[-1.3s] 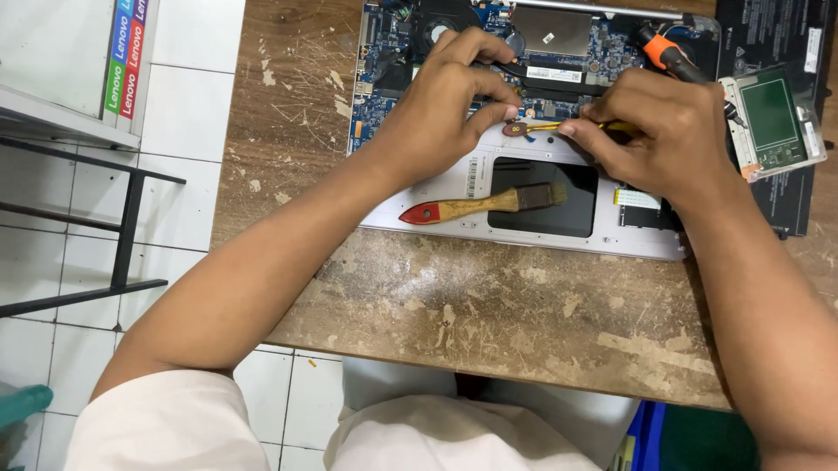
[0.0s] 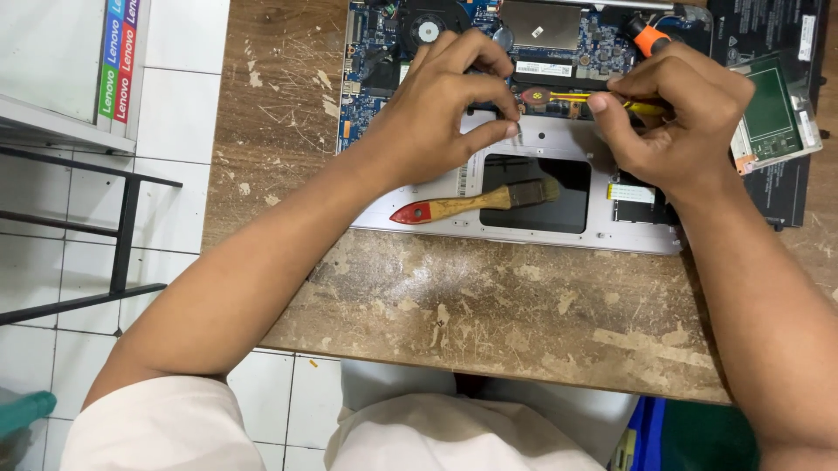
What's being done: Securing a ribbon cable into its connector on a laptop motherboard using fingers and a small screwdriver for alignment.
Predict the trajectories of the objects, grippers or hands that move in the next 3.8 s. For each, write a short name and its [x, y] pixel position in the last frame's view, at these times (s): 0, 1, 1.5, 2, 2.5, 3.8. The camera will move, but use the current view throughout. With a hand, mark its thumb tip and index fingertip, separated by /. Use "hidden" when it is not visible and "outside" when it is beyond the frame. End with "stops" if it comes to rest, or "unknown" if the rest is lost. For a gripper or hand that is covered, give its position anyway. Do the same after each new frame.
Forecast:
yellow-handled small brush tool: [585, 98] [574, 100] [571, 94] stops
thin white ribbon cable: [517, 132] [536, 87] [522, 69] [525, 65] [531, 64] [519, 76]
left hand: [518, 133]/[513, 123] [516, 104]/[504, 112] [509, 112]/[504, 110] [517, 123]/[516, 99] [518, 108]/[533, 66] [517, 103]/[539, 65]
right hand: [598, 88]/[622, 97] [574, 97]/[599, 92] [574, 88]/[600, 88] [572, 91]/[598, 87] [575, 84]/[601, 85] [568, 94]/[595, 85]

